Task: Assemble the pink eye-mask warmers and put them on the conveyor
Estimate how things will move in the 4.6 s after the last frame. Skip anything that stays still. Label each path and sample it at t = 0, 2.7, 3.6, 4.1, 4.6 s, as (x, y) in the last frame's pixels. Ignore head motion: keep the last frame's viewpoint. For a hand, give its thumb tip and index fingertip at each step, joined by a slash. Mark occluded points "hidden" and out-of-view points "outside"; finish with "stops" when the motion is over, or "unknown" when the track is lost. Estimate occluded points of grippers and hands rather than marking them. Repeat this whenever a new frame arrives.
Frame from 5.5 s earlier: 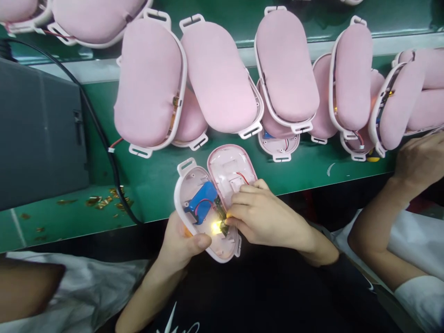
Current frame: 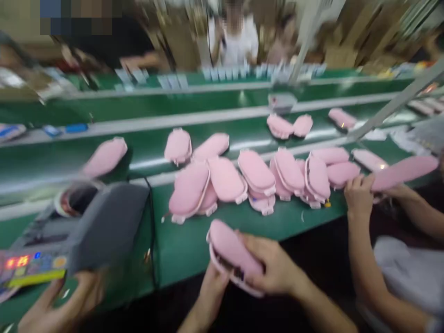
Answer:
pink eye-mask warmer: (234, 257) (236, 238) (241, 237) (276, 136) (274, 128)
pink eye-mask warmer: (211, 147) (211, 147) (211, 147) (211, 147) (232, 135)
right hand: (243, 292)/(234, 239) (256, 252)/(254, 230) (245, 250)/(243, 243) (272, 139)/(275, 131) (248, 148)/(236, 140)

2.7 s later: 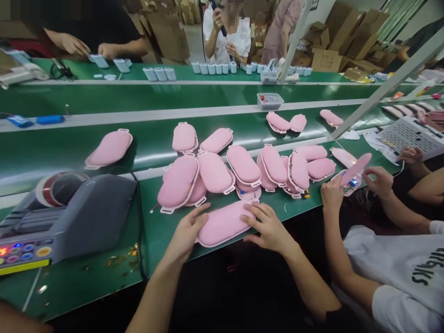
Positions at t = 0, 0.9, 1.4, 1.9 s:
pink eye-mask warmer: (223, 224) (228, 222) (263, 131) (261, 123)
pink eye-mask warmer: (216, 141) (216, 141) (216, 141) (220, 132)
right hand: (242, 235)/(240, 216) (232, 233)/(230, 227) (258, 134)/(261, 126) (236, 142)/(225, 135)

